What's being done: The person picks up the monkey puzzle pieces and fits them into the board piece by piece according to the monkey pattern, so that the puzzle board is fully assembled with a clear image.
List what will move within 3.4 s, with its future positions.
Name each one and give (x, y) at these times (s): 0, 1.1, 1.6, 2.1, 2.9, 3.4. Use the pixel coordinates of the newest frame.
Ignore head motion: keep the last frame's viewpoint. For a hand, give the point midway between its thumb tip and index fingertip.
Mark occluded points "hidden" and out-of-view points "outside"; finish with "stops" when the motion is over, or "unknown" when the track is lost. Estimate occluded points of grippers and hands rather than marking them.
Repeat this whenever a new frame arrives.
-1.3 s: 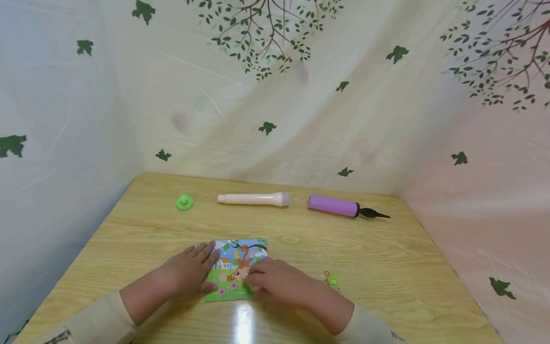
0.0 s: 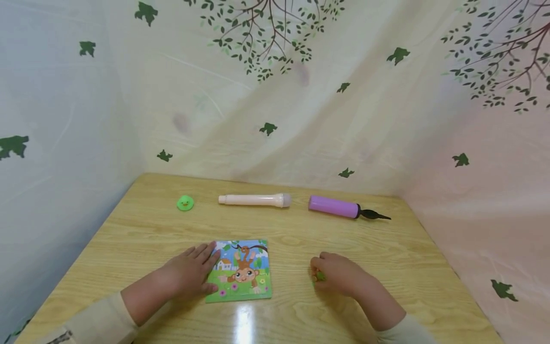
green and brown monkey puzzle piece: (319, 275) (259, 278) stops
right hand: (316, 282) (261, 281) (257, 285) (257, 287) (264, 290) (265, 297)

